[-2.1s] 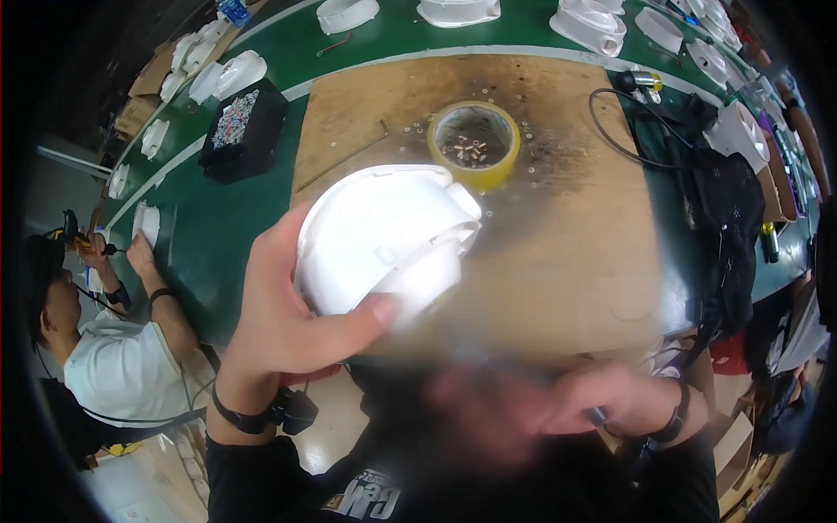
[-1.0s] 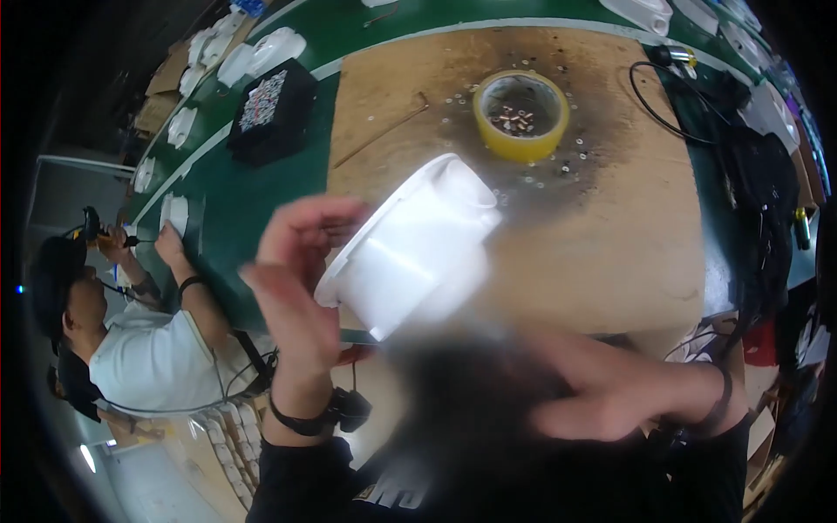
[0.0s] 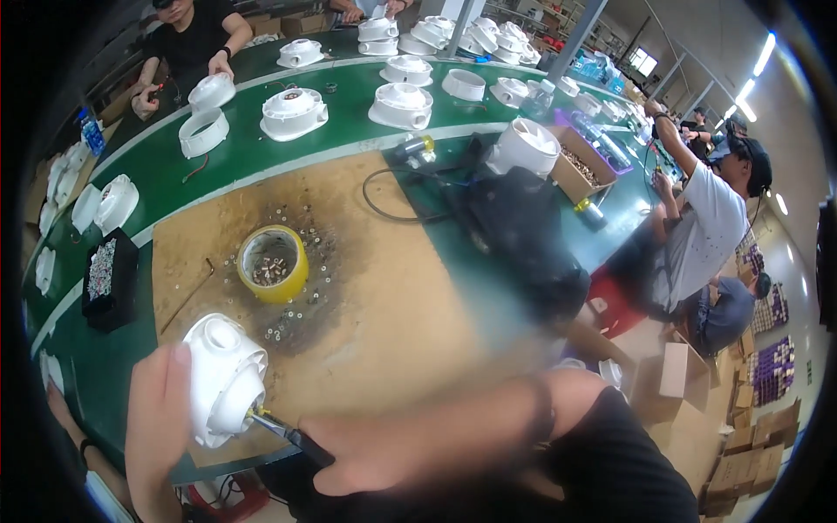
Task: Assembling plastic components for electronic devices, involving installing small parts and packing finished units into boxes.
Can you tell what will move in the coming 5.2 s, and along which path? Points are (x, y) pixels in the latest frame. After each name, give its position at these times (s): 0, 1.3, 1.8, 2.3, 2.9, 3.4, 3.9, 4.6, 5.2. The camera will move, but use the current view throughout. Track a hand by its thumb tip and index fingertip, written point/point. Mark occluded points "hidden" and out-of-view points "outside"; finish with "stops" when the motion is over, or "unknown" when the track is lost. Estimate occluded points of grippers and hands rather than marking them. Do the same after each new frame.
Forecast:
black-handled pliers with yellow-marked tips: (296, 438) (288, 413) (287, 409) (430, 285) (637, 282) (628, 256) (533, 429) (536, 397) (538, 308)
white round plastic fan housing: (222, 379) (215, 349) (212, 351) (307, 353) (631, 244) (617, 218) hidden hidden hidden
white round plastic fan housing: hidden hidden hidden hidden hidden hidden hidden (544, 381) (451, 324)
left hand: (180, 346)/(188, 376) (174, 296)/(193, 322) (162, 292)/(182, 325) (228, 281)/(281, 279) (321, 341)/(345, 339) (297, 343)/(314, 337) (284, 345)/(291, 338) (303, 351)/(307, 342) (421, 369)/(391, 293)
right hand: (326, 481)/(334, 458) (326, 461)/(332, 431) (325, 460)/(337, 449) (419, 317)/(405, 318) (643, 265)/(640, 269) (615, 257)/(620, 257) (523, 389)/(526, 380) (563, 377)/(563, 373) (521, 307)/(503, 284)

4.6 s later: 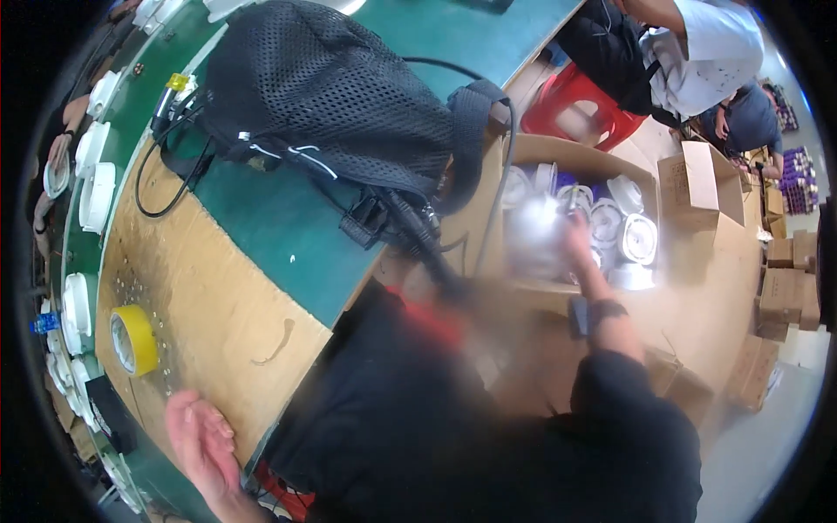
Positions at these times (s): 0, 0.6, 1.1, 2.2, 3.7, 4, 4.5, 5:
black-handled pliers with yellow-marked tips: (508, 286) (305, 290) (204, 456) (202, 485) (201, 491) (202, 489) (199, 484) (191, 479)
white round plastic fan housing: (539, 229) (211, 373) (146, 471) (159, 462) (151, 463) (150, 471) (152, 456) (147, 457)
left hand: (185, 407)/(189, 389) (186, 469)/(168, 349) (139, 473)/(126, 447) (139, 463)/(143, 445) (115, 455)/(136, 447) (112, 464)/(131, 442) (114, 450)/(132, 430) (117, 438)/(142, 440)
right hand: (561, 219)/(561, 212) (268, 311)/(261, 251) (201, 473)/(213, 449) (210, 480)/(224, 507) (218, 516)/(227, 518) (220, 515)/(235, 519) (195, 471)/(211, 497) (195, 491)/(210, 493)

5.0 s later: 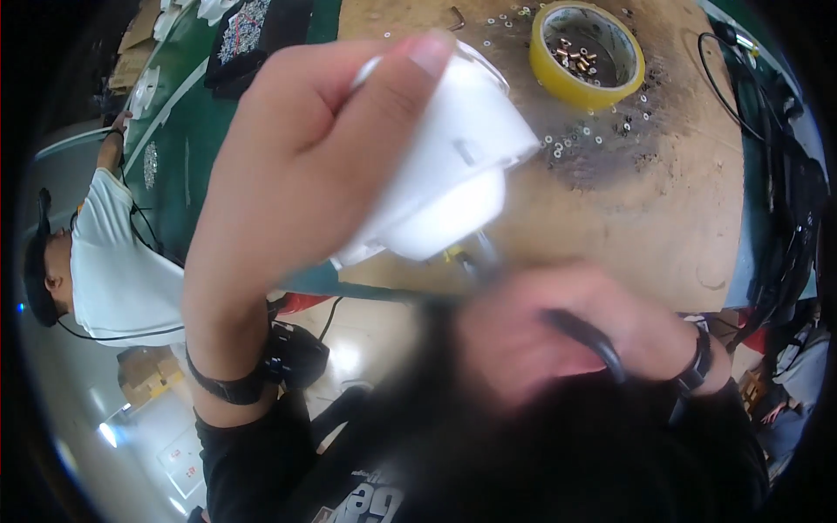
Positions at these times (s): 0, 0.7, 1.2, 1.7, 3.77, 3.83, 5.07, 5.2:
black-handled pliers with yellow-marked tips: (497, 275) (516, 275) (511, 273) (543, 265) hidden hidden (788, 323) hidden
white round plastic fan housing: (442, 150) (523, 197) (496, 194) (502, 181) (656, 4) (665, 3) hidden hidden
left hand: (445, 45)/(456, 115) (531, 46)/(499, 97) (555, 147)/(487, 152) (557, 68)/(490, 67) unknown
right hand: (499, 305)/(541, 333) (495, 332)/(535, 347) (502, 311)/(548, 345) (523, 306)/(550, 340) (769, 95)/(767, 83) (764, 87)/(759, 83) (793, 340)/(780, 280) unknown

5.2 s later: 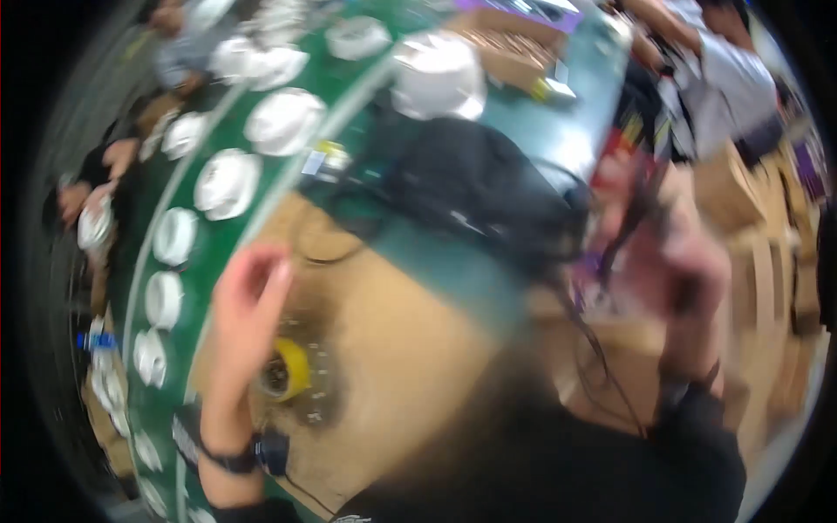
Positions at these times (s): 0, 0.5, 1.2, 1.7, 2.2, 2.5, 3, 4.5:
black-handled pliers with yellow-marked tips: (643, 209) (632, 302) (644, 296) (649, 291) (663, 277) (684, 253) (350, 471) (400, 495)
white round plastic fan housing: hidden (630, 295) (630, 295) (642, 259) (666, 188) (551, 233) (284, 488) (309, 489)
left hand: (284, 268)/(284, 258) (416, 432)/(415, 424) (398, 444)/(395, 434) (414, 424)/(417, 417) (447, 416)/(444, 407) (519, 459)/(439, 456) (295, 501)/(252, 497) (338, 516)/(274, 474)
right hand: (680, 240)/(606, 186) (632, 290)/(631, 297) (636, 284)/(636, 288) (651, 280)/(644, 283) (704, 217)/(696, 218) (700, 282)/(666, 271) (384, 493)/(386, 476) (428, 503)/(413, 517)

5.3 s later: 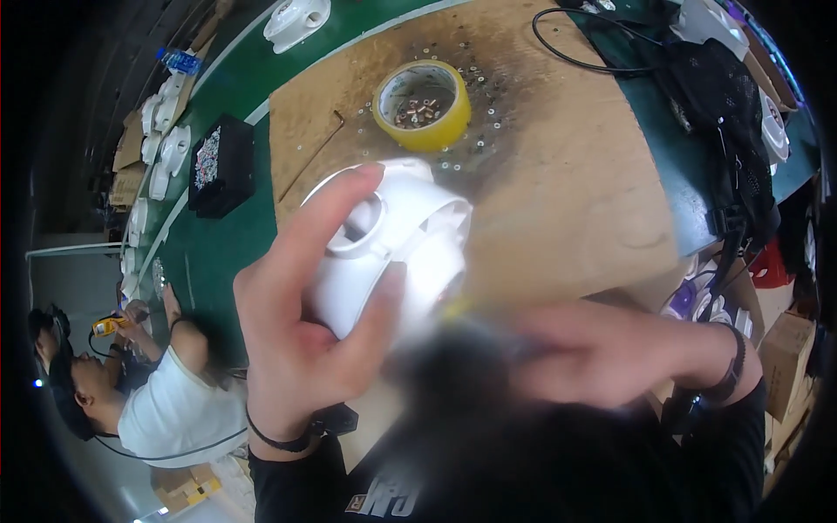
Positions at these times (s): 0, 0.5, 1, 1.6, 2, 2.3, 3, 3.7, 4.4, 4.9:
black-handled pliers with yellow-marked tips: (504, 343) (509, 354) (540, 330) (487, 336) (479, 333) (477, 332) (488, 340) (509, 345) (537, 350) (554, 348)
white round plastic fan housing: (390, 248) (379, 252) (369, 248) (355, 242) (352, 240) (355, 236) (376, 229) (400, 242) (452, 250) (477, 239)
small copper-wound motor stator: hidden (419, 282) (416, 276) (412, 275) (408, 282) (407, 284) (425, 303) (440, 299) (447, 296) (452, 294)
left hand: (391, 274)/(365, 180) (368, 244)/(352, 158) (352, 232)/(335, 147) (338, 231)/(323, 138) (336, 235)/(315, 144) (336, 235)/(316, 142) (361, 268)/(330, 159) (393, 255)/(381, 162) (433, 249)/(454, 163) (449, 226)/(454, 134)
right hand: (525, 374)/(535, 353) (531, 417)/(514, 367) (569, 428)/(511, 369) (590, 317)/(477, 383) (584, 316)/(473, 386) (577, 328)/(474, 385) (565, 369)/(483, 400) (572, 421)/(528, 397) (587, 434)/(552, 394) (610, 434)/(559, 405)

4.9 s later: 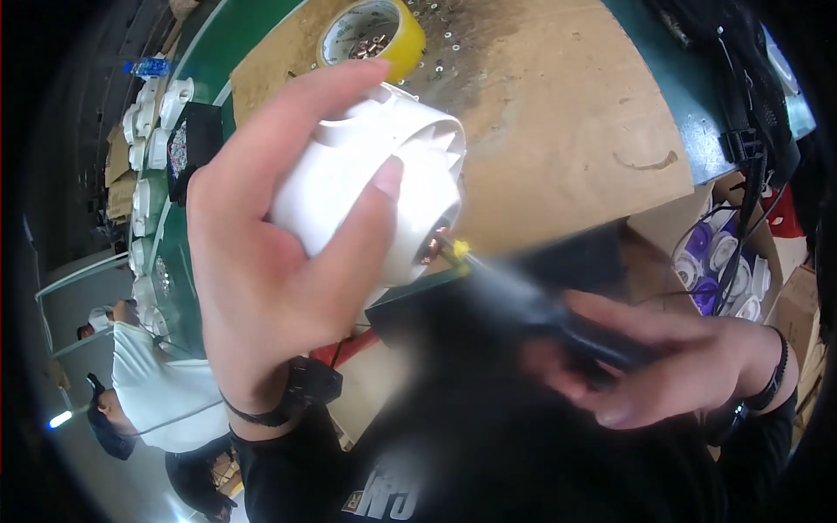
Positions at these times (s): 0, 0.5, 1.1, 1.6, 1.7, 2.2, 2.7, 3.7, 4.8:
black-handled pliers with yellow-marked tips: (534, 306) (518, 280) (494, 306) (603, 317) (644, 283) hidden hidden hidden (371, 311)
white round plastic fan housing: (371, 186) (347, 180) (307, 200) (306, 145) (302, 149) outside outside hidden hidden
small copper-wound motor stator: (433, 246) (395, 225) (406, 263) (496, 257) (551, 218) outside hidden hidden hidden
left hand: (366, 174)/(364, 69) (321, 141)/(320, 59) (314, 207)/(305, 91) (311, 133)/(316, 57) (302, 128)/(296, 53) (202, 2)/outside outside (583, 84)/(589, 72) (217, 239)/(226, 170)
right hand: (598, 419)/(546, 372) (654, 363)/(523, 379) (602, 380)/(518, 396) (657, 419)/(606, 372) (696, 394)/(646, 340) unknown

